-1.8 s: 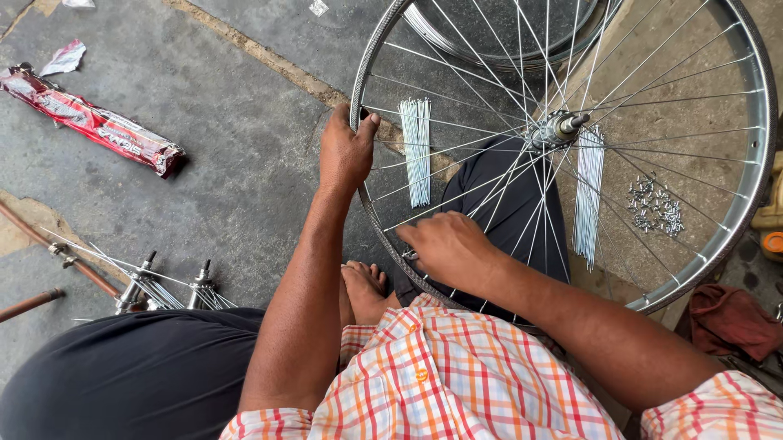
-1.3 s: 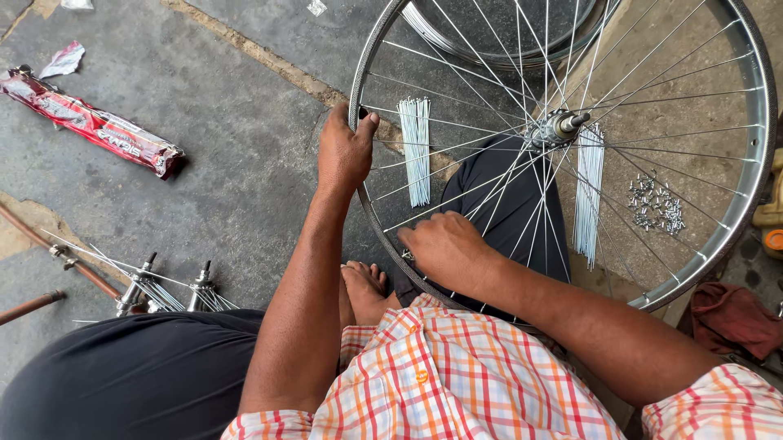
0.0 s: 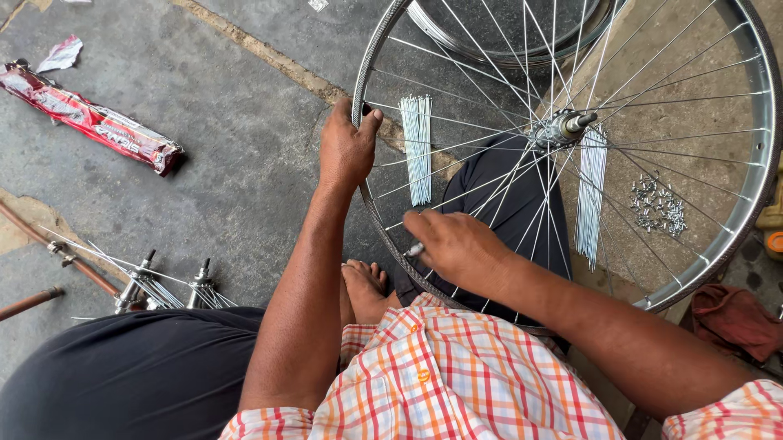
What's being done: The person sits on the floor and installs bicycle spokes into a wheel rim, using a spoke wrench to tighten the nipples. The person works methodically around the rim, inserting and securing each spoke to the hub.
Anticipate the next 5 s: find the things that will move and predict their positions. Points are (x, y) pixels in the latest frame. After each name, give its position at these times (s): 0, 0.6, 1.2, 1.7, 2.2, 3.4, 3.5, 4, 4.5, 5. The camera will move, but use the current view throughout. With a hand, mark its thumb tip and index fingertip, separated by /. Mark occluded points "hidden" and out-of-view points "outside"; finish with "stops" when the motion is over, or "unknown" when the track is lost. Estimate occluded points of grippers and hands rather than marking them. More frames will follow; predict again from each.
small round metal spoke wrench: (415, 249) (413, 250) (424, 223) (404, 234) (407, 237) (412, 239) stops
right hand: (422, 262)/(414, 234) (421, 266)/(408, 231) (431, 245)/(432, 227) (407, 235)/(405, 224) (419, 254)/(411, 229) (420, 249)/(409, 219) (420, 255)/(411, 225) (421, 256)/(415, 232) (421, 256)/(416, 224) (421, 255)/(411, 220)

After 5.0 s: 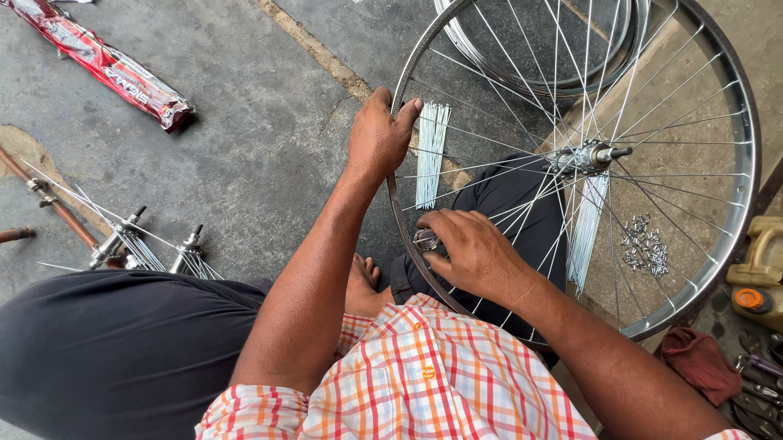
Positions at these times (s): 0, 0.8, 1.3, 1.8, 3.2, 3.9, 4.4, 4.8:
small round metal spoke wrench: (425, 240) (433, 232) (428, 223) (421, 236) (412, 240) (410, 244) stops
left hand: (416, 101)/(398, 116) (415, 100)/(392, 105) (414, 104)/(392, 112) (413, 109)/(393, 117) (409, 114)/(389, 118) stops
right hand: (427, 258)/(424, 223) (438, 257)/(441, 237) (430, 238)/(426, 223) (425, 246)/(424, 230) (423, 256)/(421, 235) (425, 245)/(416, 226) (423, 250)/(417, 232) (421, 245)/(412, 226)

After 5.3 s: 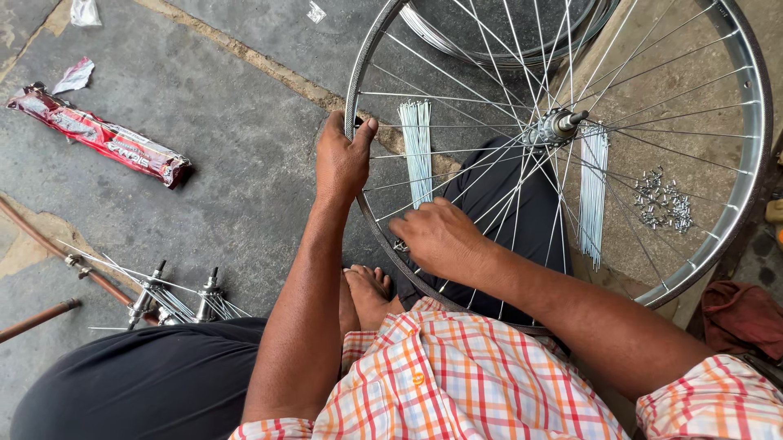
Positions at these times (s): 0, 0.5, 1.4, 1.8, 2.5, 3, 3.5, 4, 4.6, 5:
small round metal spoke wrench: (400, 244) (401, 244) (414, 251) (429, 211) (412, 245) (412, 247) (410, 249) (408, 250) (415, 249) (415, 246)
right hand: (416, 248)/(402, 230) (414, 253)/(403, 227) (423, 269)/(419, 253) (441, 233)/(436, 219) (419, 240)/(409, 225) (423, 245)/(409, 224) (422, 253)/(408, 228) (422, 264)/(412, 240) (423, 256)/(412, 227) (428, 260)/(417, 229)

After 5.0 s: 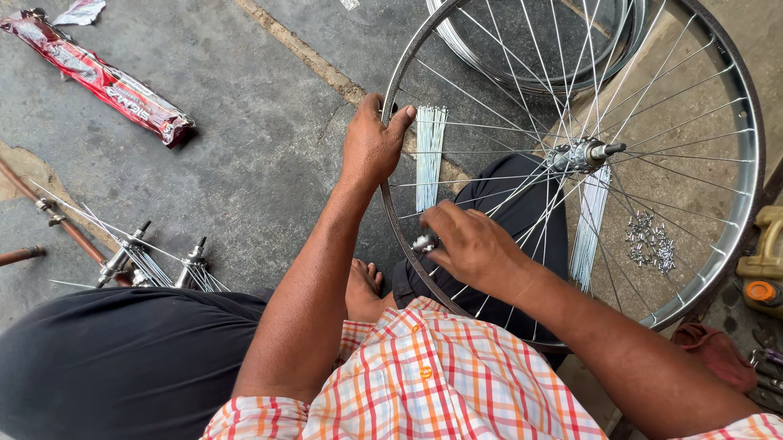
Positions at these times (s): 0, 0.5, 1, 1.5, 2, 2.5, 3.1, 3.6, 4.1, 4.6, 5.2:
small round metal spoke wrench: (423, 243) (425, 244) (425, 244) (436, 259) (434, 232) (418, 244) (413, 245) (416, 243) (419, 242) (419, 243) (412, 243)
right hand: (433, 258)/(428, 227) (430, 247)/(427, 221) (430, 247)/(425, 222) (440, 273)/(439, 254) (437, 239)/(436, 228) (427, 243)/(419, 222) (424, 254)/(418, 229) (425, 260)/(421, 235) (424, 256)/(426, 231) (425, 257)/(421, 220) (426, 244)/(418, 229)

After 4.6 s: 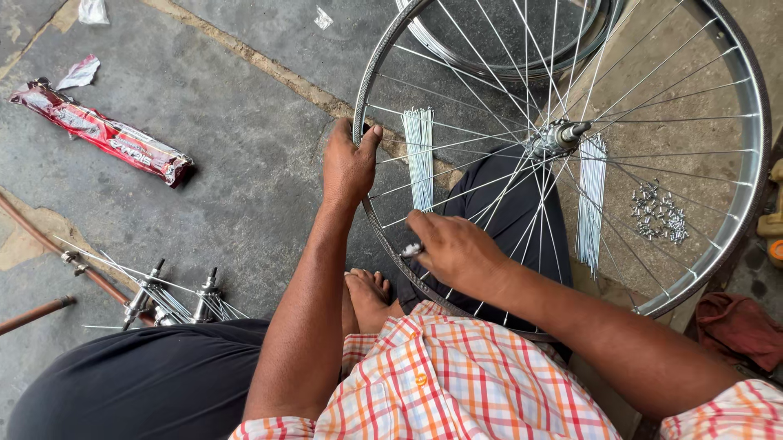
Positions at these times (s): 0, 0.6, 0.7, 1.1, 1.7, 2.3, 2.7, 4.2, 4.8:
left hand: (378, 127)/(364, 135) (377, 126)/(364, 136) (377, 127)/(364, 137) (377, 127)/(365, 136) (379, 128)/(364, 138) (377, 117)/(362, 122) (386, 115)/(367, 118) (385, 116)/(370, 122) (388, 116)/(372, 123)
right hand: (419, 263)/(410, 228) (420, 251)/(410, 237) (419, 261)/(411, 237) (420, 260)/(409, 235) (421, 271)/(420, 252) (407, 236)/(409, 230) (424, 245)/(410, 220) (421, 259)/(412, 234) (426, 250)/(414, 217)

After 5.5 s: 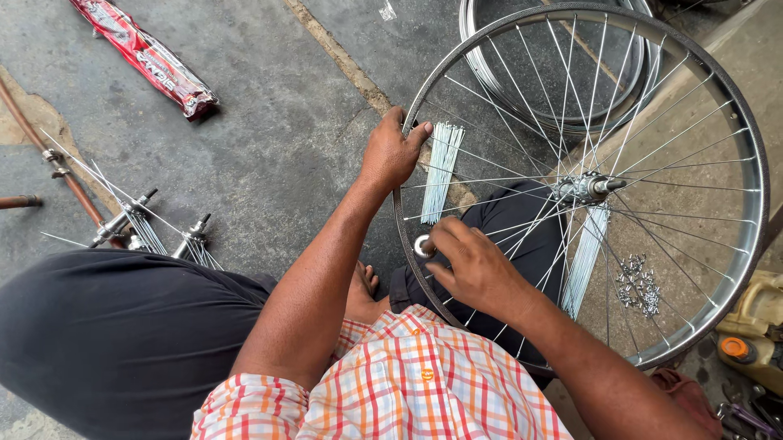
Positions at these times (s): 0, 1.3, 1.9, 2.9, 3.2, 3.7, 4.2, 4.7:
small round metal spoke wrench: (423, 246) (415, 220) stops
right hand: (428, 268)/(430, 244) (416, 218)/(420, 212) (414, 240)/(420, 215) (413, 238)/(421, 213) (415, 238)/(423, 220) (418, 241)/(424, 216) (416, 240)/(423, 214) (420, 239)/(425, 210)

